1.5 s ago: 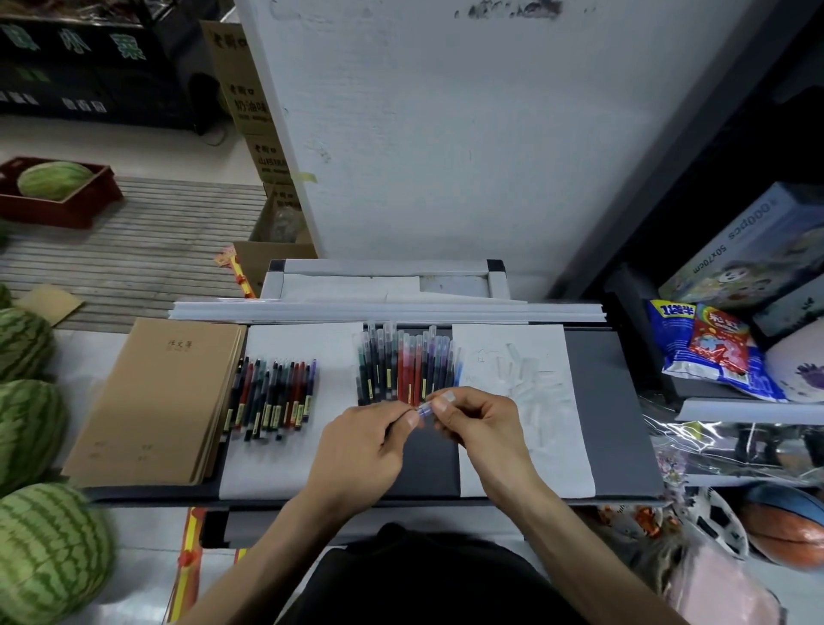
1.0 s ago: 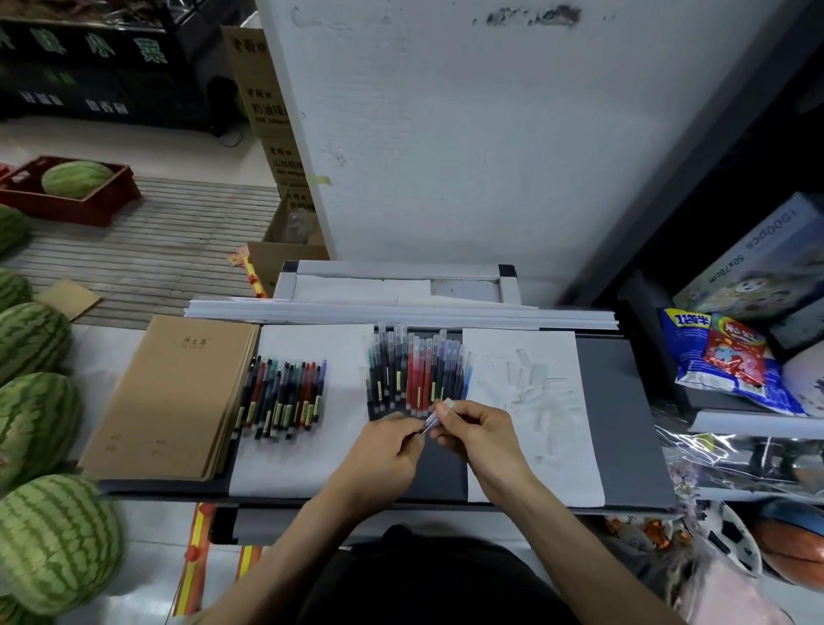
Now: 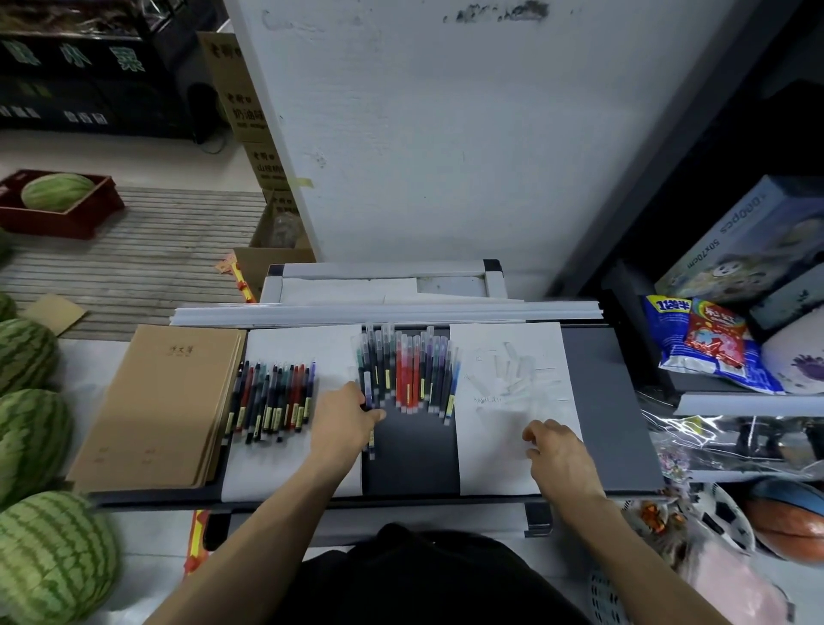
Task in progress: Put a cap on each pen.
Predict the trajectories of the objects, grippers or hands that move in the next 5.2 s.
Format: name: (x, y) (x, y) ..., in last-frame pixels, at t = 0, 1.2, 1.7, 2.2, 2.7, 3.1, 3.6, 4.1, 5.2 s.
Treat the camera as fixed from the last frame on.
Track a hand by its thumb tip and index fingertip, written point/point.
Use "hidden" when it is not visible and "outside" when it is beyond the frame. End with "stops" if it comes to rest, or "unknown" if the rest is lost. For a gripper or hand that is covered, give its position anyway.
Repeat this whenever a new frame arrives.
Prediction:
purple gel pen: (309, 393) (333, 389) (397, 404) (404, 400) (412, 398) (397, 417) (369, 417) stops
clear pen cap: hidden (448, 430) (429, 387) (423, 385) (427, 385) (416, 398) (370, 384) stops
left hand: (381, 411)/(361, 406) (336, 393)/(326, 403) (391, 409)/(393, 427) (397, 403)/(401, 420) (408, 393)/(420, 424) (395, 429)/(404, 436) (383, 401)/(362, 421) (388, 403)/(364, 417) (324, 399)/(315, 409)
right hand: (545, 448)/(531, 437) (439, 424)/(442, 420) (440, 380)/(432, 374) (428, 374)/(420, 370) (433, 376)/(426, 370) (444, 398)/(439, 399) (527, 420)/(530, 406) (497, 415)/(505, 404) (439, 404)/(439, 402)

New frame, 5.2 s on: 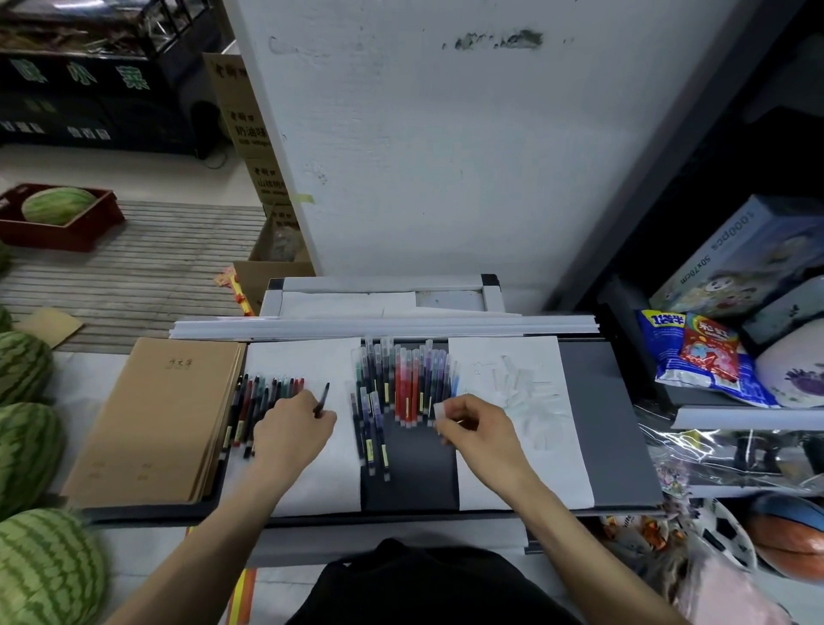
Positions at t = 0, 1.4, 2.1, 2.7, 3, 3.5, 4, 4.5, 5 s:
black gel pen: (319, 405) (386, 428) (408, 420) (397, 444) stops
red gel pen: hidden hidden hidden hidden hidden (306, 405) (337, 419) (370, 427) (414, 405)
clear pen cap: (440, 414) (411, 407) (424, 402) (401, 405) (397, 405) stops
left hand: (323, 412)/(314, 423) (388, 417)/(406, 440) (409, 418)/(418, 452) (293, 416)/(294, 417) (295, 413)/(292, 416) (303, 422)/(298, 428) (341, 434)/(332, 435) (367, 434)/(363, 450) (413, 409)/(418, 416)
right hand: (439, 418)/(439, 416) (415, 406)/(416, 387) (418, 415)/(424, 388) (389, 414)/(408, 424) (386, 414)/(409, 425) (433, 403)/(436, 415) (519, 418)/(505, 395) (504, 410)/(494, 393) (458, 399)/(447, 392)

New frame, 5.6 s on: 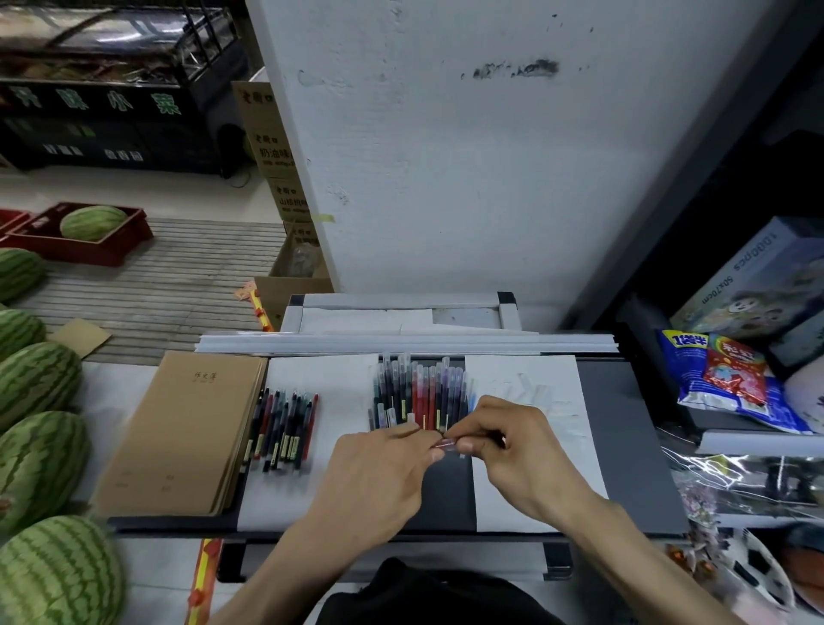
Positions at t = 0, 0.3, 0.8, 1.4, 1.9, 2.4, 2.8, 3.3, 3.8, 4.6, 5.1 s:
red gel pen: (438, 445) (441, 430) (438, 447) (428, 458) stops
red gel pen: (309, 429) (309, 429) (309, 429) (309, 429) (309, 429) (317, 422) (316, 420) (342, 428) (417, 461) (430, 473) (439, 471)
clear pen cap: (457, 443) (459, 425) (474, 421) (438, 420) (427, 426) stops
clear pen cap: hidden hidden hidden hidden hidden hidden hidden (501, 443) (461, 432) (453, 448) (457, 442)
left hand: (435, 440)/(437, 437) (444, 428)/(449, 423) (401, 456)/(408, 445) (307, 431)/(305, 438) (308, 428)/(305, 429) (310, 430)/(303, 438) (314, 429)/(309, 435) (341, 437)/(332, 439) (403, 459)/(420, 469) (421, 464)/(437, 495) (435, 474)/(432, 506)
right hand: (466, 437)/(448, 440) (463, 423)/(453, 429) (462, 424)/(458, 433) (425, 435)/(444, 453) (434, 439)/(454, 459) (546, 436)/(558, 430) (546, 439)/(556, 445) (499, 446)/(500, 445) (469, 419)/(462, 413) (455, 446)/(450, 438) (450, 451)/(444, 459)

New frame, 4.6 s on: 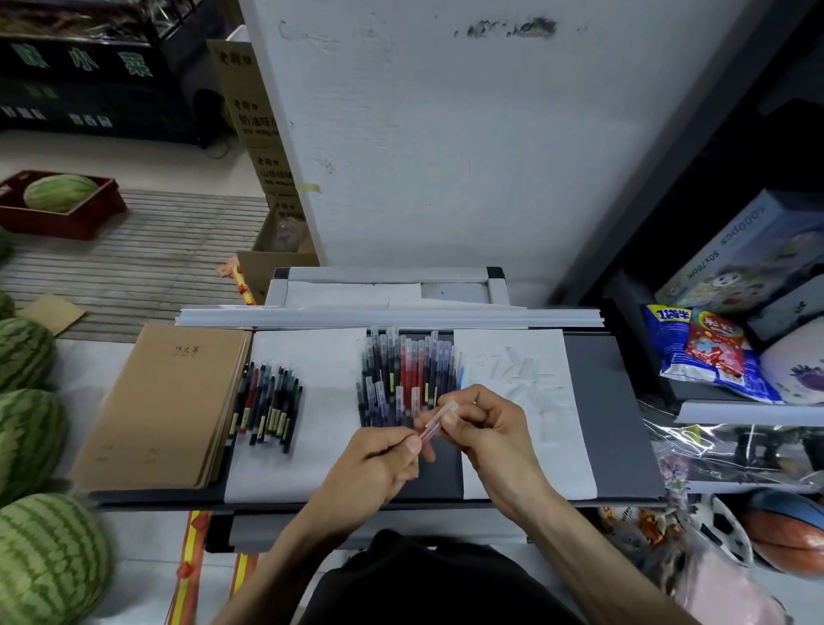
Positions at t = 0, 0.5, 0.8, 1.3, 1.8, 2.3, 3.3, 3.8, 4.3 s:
black gel pen: (292, 419) (292, 419) (292, 419) (298, 415) (302, 411) (305, 413) (416, 424) (416, 442) (420, 437)
clear pen cap: (445, 412) (450, 410) (444, 399) (426, 401) stops
clear pen cap: hidden hidden hidden hidden hidden hidden (450, 410) (434, 437) (435, 433)
left hand: (411, 434)/(427, 462) (425, 444)/(421, 474) (369, 442)/(367, 462) (291, 412)/(288, 416) (291, 424)/(291, 431) (296, 425)/(292, 434) (416, 419)/(419, 439) (418, 435)/(413, 455) (421, 430)/(413, 450)
right hand: (444, 416)/(440, 407) (439, 421)/(433, 429) (431, 409)/(437, 419) (419, 410)/(442, 426) (498, 419)/(495, 423) (544, 423)/(546, 410) (461, 409)/(443, 397) (436, 432)/(427, 430) (432, 424)/(431, 434)

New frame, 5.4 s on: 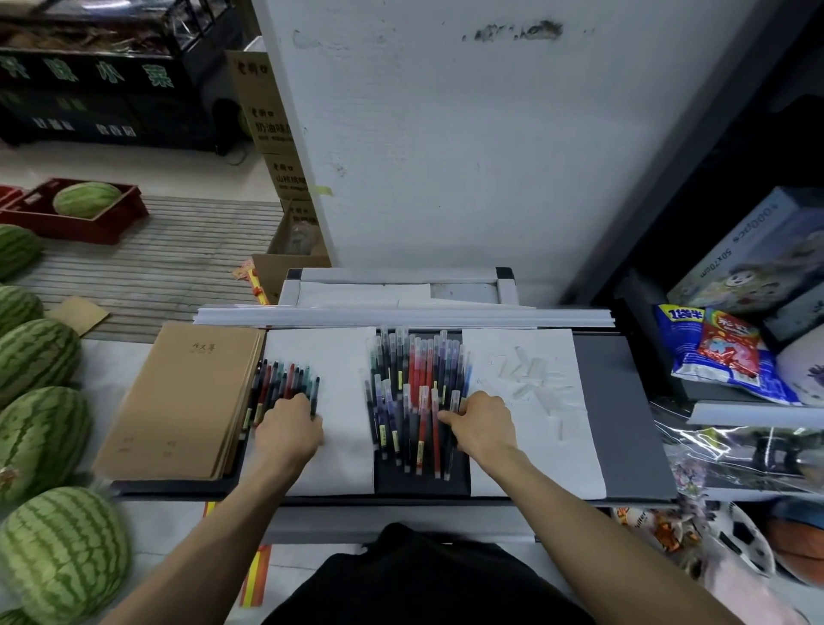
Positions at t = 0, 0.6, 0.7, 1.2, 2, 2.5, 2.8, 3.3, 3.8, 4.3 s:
black gel pen: (313, 405) (327, 415) (331, 416) (367, 423) (423, 398) (426, 407) (431, 414) (449, 411) (454, 430) (458, 437)
clear pen cap: hidden hidden hidden (565, 429) (480, 393) (473, 403) (463, 412) (473, 399) (471, 400) (458, 403)
left hand: (312, 414)/(303, 424) (325, 431)/(313, 436) (330, 434)/(317, 439) (360, 433)/(354, 448) (424, 406)/(423, 414) (425, 409)/(426, 416) (428, 416)/(429, 428) (437, 428)/(442, 424) (329, 430)/(328, 420) (303, 411)/(302, 409)
right hand: (441, 409)/(464, 429) (549, 419)/(559, 412) (558, 426)/(575, 419) (564, 432)/(569, 430) (470, 396)/(459, 394) (464, 407)/(454, 405) (459, 413)/(448, 420) (464, 398)/(458, 412) (466, 402)/(466, 415) (449, 413)/(469, 428)

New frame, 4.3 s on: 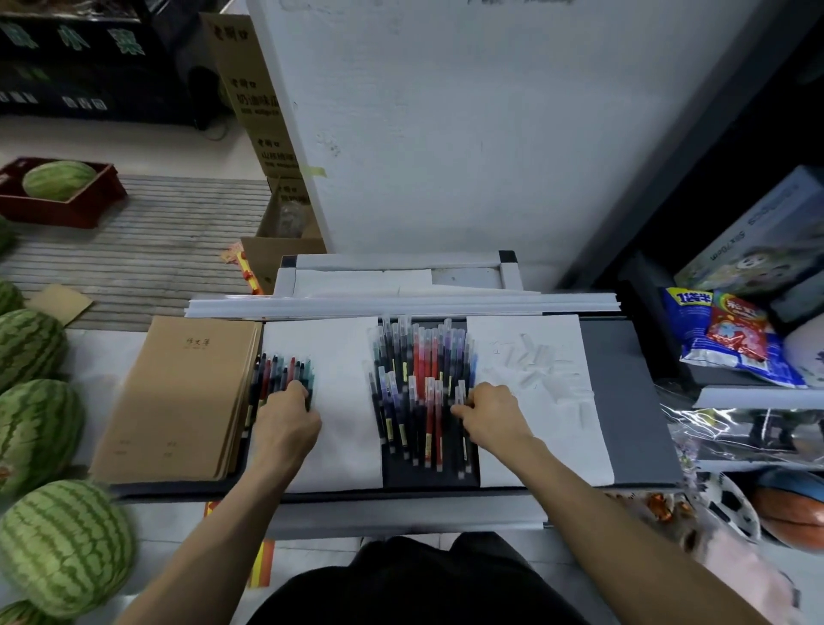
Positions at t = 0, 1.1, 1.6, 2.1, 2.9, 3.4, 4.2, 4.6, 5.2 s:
green gel pen: (308, 397) (409, 404) (423, 405) (431, 394) (428, 406) (398, 422) stops
clear pen cap: hidden hidden (508, 382) (468, 384) (452, 393) (390, 386) stops
clear pen cap: hidden hidden hidden hidden hidden hidden (497, 378) (459, 391) (448, 399)
left hand: (306, 407)/(306, 405) (404, 417)/(398, 427) (414, 412)/(405, 431) (427, 397)/(428, 410) (428, 406)/(430, 419) (398, 404)/(390, 414) (393, 396)/(384, 395) (300, 390)/(294, 388) (304, 384)/(302, 396)
right hand: (456, 405)/(478, 420) (554, 401)/(528, 373) (505, 384)/(500, 379) (465, 393)/(451, 381) (443, 397)/(436, 386) (525, 404)/(521, 389) (496, 377)/(497, 380) (457, 391)/(457, 396) (458, 401)/(451, 402)

